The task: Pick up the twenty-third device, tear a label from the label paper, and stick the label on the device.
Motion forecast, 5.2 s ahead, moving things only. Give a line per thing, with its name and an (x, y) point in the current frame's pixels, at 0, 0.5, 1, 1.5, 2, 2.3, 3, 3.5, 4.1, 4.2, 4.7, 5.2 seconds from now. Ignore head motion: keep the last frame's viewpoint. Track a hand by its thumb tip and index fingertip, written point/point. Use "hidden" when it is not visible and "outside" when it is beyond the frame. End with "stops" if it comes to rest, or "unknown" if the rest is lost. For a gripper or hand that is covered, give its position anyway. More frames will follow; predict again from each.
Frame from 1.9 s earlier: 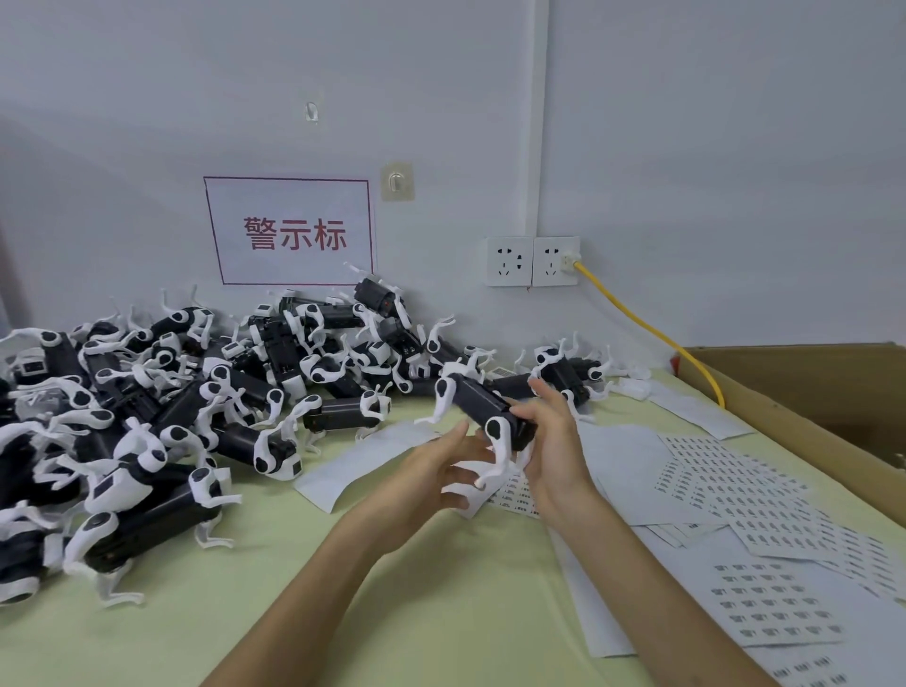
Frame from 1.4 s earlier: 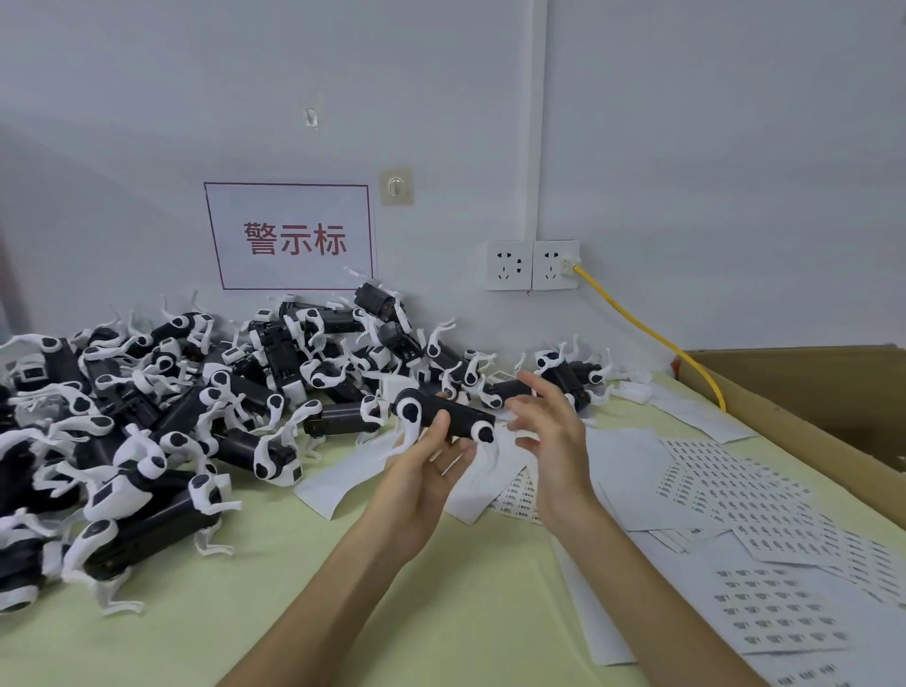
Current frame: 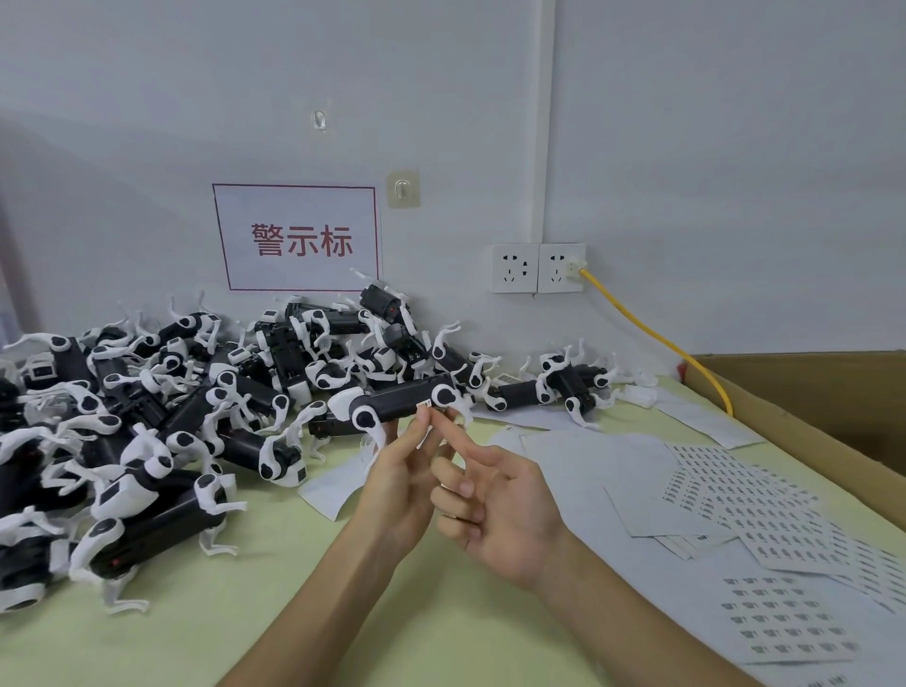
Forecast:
black and white robot dog toy: (401, 401) (402, 402) (399, 403) (394, 404) (400, 403) (402, 403) (396, 404) (387, 411) (387, 411) (390, 413) (442, 409) (441, 401)
left hand: (431, 404)/(437, 418) (427, 400)/(443, 422) (432, 403)/(444, 428) (427, 403)/(442, 430) (417, 394)/(456, 426) (427, 397)/(464, 427) (432, 400)/(458, 429) (416, 411)/(420, 427) (403, 395)/(431, 417) (408, 395)/(438, 413) (465, 408)/(456, 442) (441, 404)/(451, 452)
right hand: (455, 448)/(421, 413) (459, 444)/(420, 413) (457, 444)/(418, 413) (458, 442)/(415, 416) (458, 441)/(414, 415) (464, 437)/(419, 411) (461, 438)/(416, 417) (456, 441)/(407, 423) (510, 411)/(466, 395) (521, 405)/(480, 390) (491, 413)/(471, 400) (456, 417)/(451, 401)

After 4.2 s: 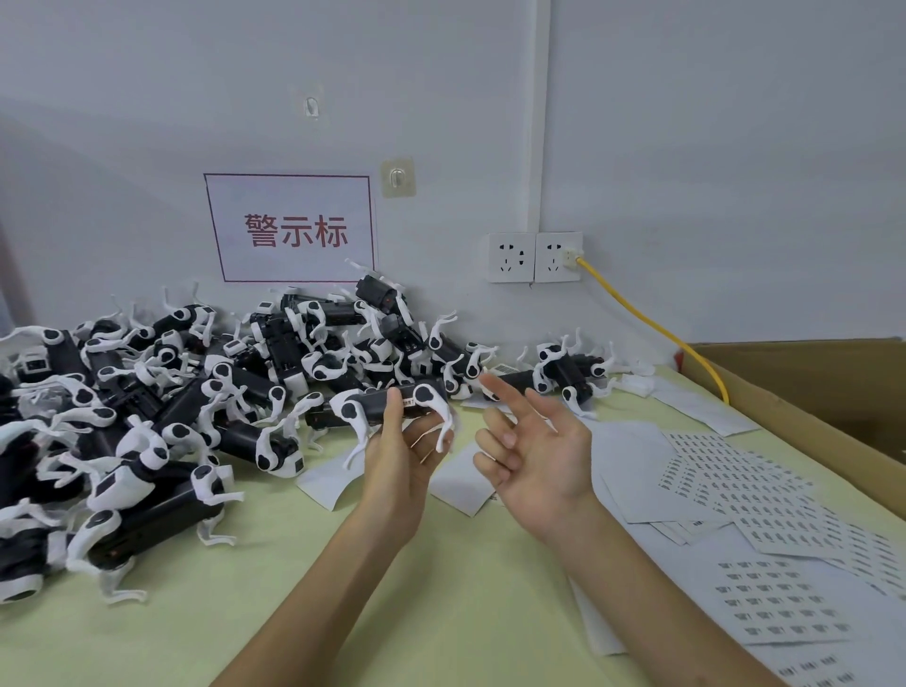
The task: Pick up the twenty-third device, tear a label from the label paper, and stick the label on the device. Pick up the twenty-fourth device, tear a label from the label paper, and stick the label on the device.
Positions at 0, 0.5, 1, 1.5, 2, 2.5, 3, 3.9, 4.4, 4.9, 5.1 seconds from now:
black and white robot dog toy: (386, 402) (438, 398) (437, 390) (738, 297) hidden hidden hidden hidden hidden hidden hidden
black and white robot dog toy: (326, 418) (326, 418) (326, 418) (326, 418) (326, 418) (350, 427) (454, 388) (542, 385) (544, 391) (457, 414) (437, 426)
white strip of label paper: (335, 475) (335, 475) (335, 475) (335, 475) (335, 475) (386, 468) (430, 489) (435, 538) (330, 506) stops
blank white backing sheet: (463, 479) (463, 479) (463, 479) (463, 479) (463, 479) (463, 479) (509, 480) (521, 488) (513, 517) stops
left hand: (404, 384)/(435, 402) (461, 396)/(452, 430) (437, 393)/(447, 441) (473, 449)/(490, 452) (393, 414)/(385, 399) (371, 403)/(389, 404) (421, 421)/(437, 414) (481, 483)/(481, 446) (390, 406)/(400, 413) (448, 396)/(471, 403) (455, 408)/(474, 419)
right hand: (517, 393)/(476, 379) (488, 402)/(467, 389) (452, 406)/(447, 390) (755, 362)/(706, 346) (619, 374)/(596, 366) (587, 375)/(567, 376) (522, 408)/(514, 383) (527, 398)/(547, 377) (550, 373)/(532, 398) (485, 413)/(466, 423) (476, 411)/(457, 419)

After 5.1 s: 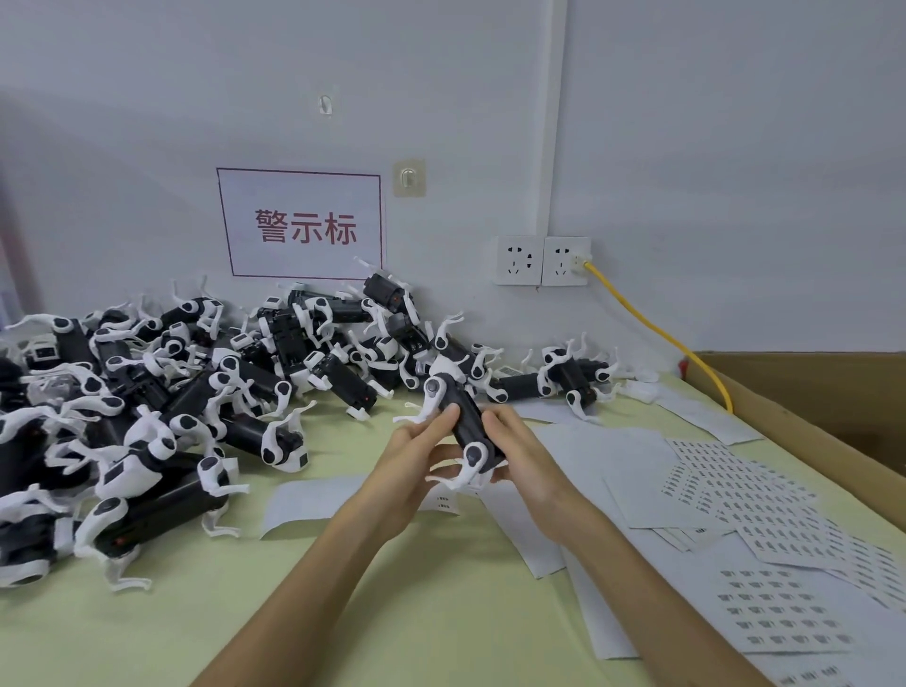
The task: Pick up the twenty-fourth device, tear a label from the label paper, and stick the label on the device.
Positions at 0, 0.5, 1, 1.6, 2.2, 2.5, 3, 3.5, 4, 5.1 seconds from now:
black and white robot dog toy: (464, 422) (485, 437) (461, 413) (449, 414) (377, 405) (405, 405) (418, 419) (397, 431) (390, 433) (376, 414)
white strip of label paper: (340, 499) (340, 499) (340, 499) (340, 499) (399, 491) (417, 476) (355, 462) (318, 449) (308, 450) (447, 424)
left hand: (462, 408)/(480, 419) (484, 438)/(493, 436) (456, 398)/(477, 403) (419, 378)/(472, 408) (369, 376)/(386, 397) (394, 363)/(430, 373) (419, 378)/(437, 396) (413, 397)/(407, 415) (414, 401)/(395, 427) (382, 382)/(386, 396)
right hand: (482, 412)/(463, 419) (480, 397)/(472, 425) (485, 411)/(465, 402) (457, 422)/(456, 402) (428, 516)/(432, 461) (451, 470)/(444, 483) (452, 484)/(461, 428) (460, 473)/(464, 436) (464, 473)/(461, 447) (481, 455)/(508, 380)

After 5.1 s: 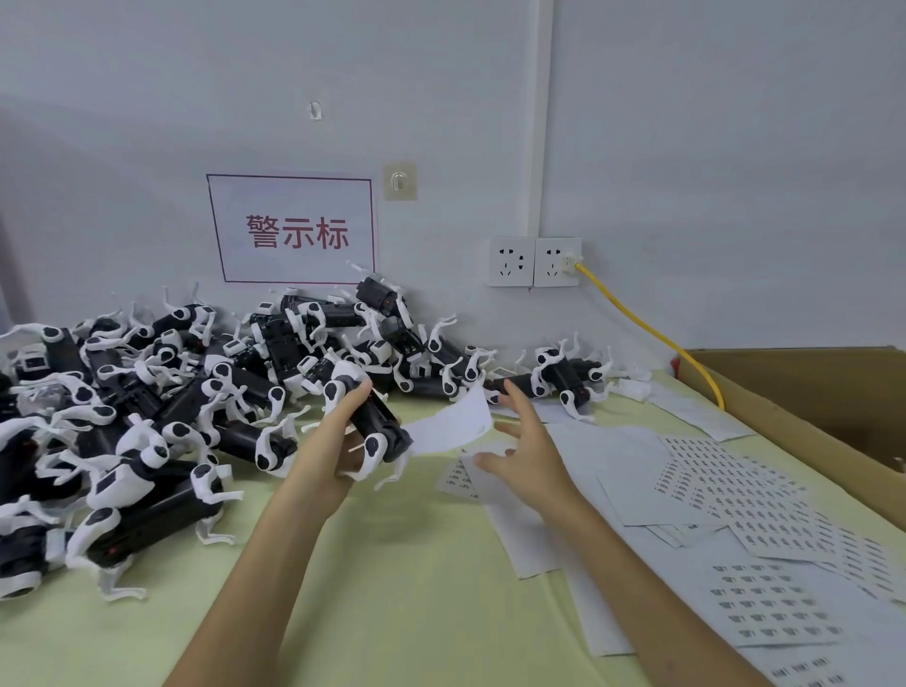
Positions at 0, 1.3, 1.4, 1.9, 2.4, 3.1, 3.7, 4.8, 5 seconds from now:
black and white robot dog toy: (369, 418) (439, 444) (443, 447) (453, 462) (456, 472) (358, 397) (454, 454) stops
white strip of label paper: (439, 426) (486, 449) (489, 453) (489, 455) (492, 458) (435, 442) (388, 428) stops
left hand: (375, 386)/(380, 400) (438, 405)/(468, 420) (445, 412)/(471, 424) (464, 454)/(462, 446) (473, 466)/(469, 455) (372, 368)/(345, 392) (464, 428)/(483, 416) stops
right hand: (475, 457)/(501, 381) (493, 424)/(480, 394) (486, 416)/(481, 395) (482, 419)/(483, 415) (494, 423)/(489, 427) (522, 418)/(504, 380) (514, 429)/(493, 374) (490, 409)/(479, 413) (489, 412)/(477, 414)

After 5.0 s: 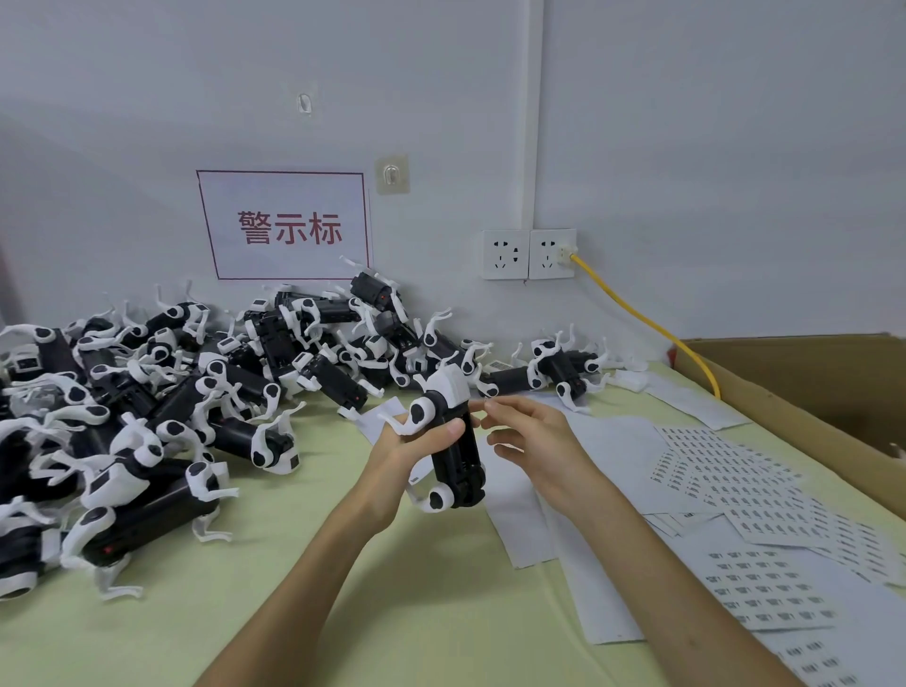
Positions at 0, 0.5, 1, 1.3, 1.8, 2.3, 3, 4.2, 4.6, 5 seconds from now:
black and white robot dog toy: (452, 442) (431, 426) (395, 389) (391, 388) (397, 389) (393, 389) (390, 389) (382, 396) (382, 397) (362, 396)
small white printed label: hidden (489, 400) (445, 399) (414, 397) (419, 391) (414, 392) (412, 393) (405, 401) (404, 402) (388, 398)
left hand: (463, 424)/(477, 411) (442, 405)/(447, 403) (393, 381)/(417, 385) (393, 386)/(414, 399) (418, 392)/(445, 407) (416, 391)/(402, 403) (415, 391)/(408, 404) (404, 399)/(395, 413) (404, 401)/(390, 415) (387, 394)/(381, 409)
right hand: (484, 405)/(472, 407) (485, 402)/(486, 403) (483, 406)/(462, 387) (440, 440)/(408, 403) (436, 433)/(413, 398) (435, 434)/(406, 399) (436, 435)/(404, 401) (435, 431)/(393, 410) stops

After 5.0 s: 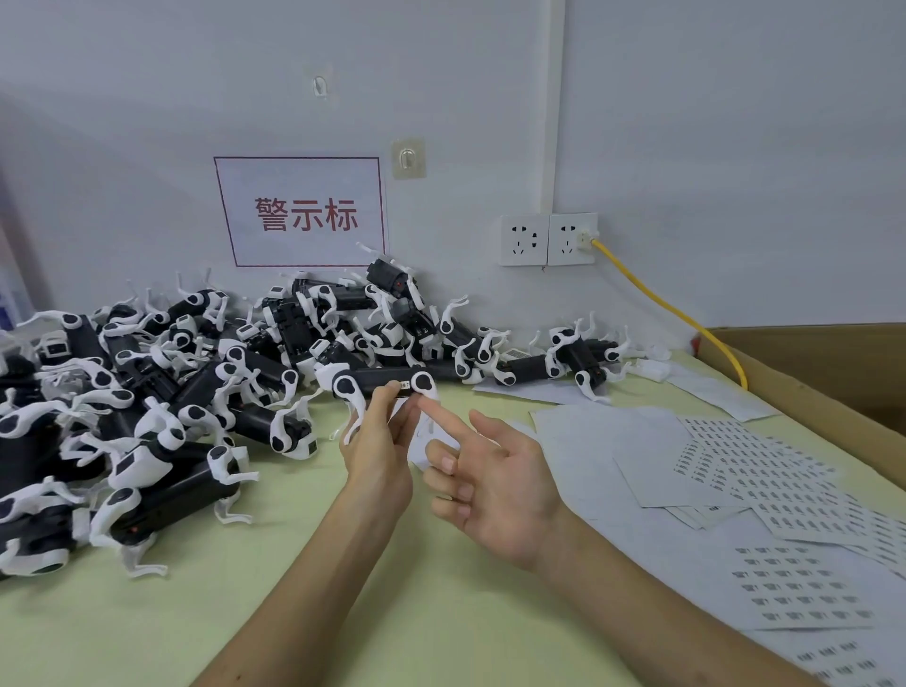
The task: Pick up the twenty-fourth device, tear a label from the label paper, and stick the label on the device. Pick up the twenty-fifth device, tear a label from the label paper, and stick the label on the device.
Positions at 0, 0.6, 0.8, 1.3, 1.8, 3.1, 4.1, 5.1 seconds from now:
black and white robot dog toy: (379, 382) (401, 380) (411, 380) (426, 380) (435, 379) (751, 309) hidden hidden
black and white robot dog toy: (337, 360) (337, 360) (337, 360) (337, 360) (337, 360) (337, 360) (337, 360) (399, 362)
white strip of label paper: (429, 436) (429, 436) (429, 436) (429, 436) (429, 436) (429, 436) (429, 436) (423, 460)
left hand: (404, 381)/(398, 396) (431, 383)/(429, 396) (434, 383)/(443, 390) (448, 389)/(451, 391) (444, 384)/(456, 387) (454, 427)/(476, 417) (378, 413)/(353, 396) (427, 365)/(439, 367)
right hand: (458, 416)/(411, 402) (502, 390)/(461, 380) (502, 387)/(474, 381) (463, 402)/(474, 375) (448, 413)/(466, 381) (736, 336)/(711, 334) (640, 374)/(626, 365) (537, 386)/(516, 394)

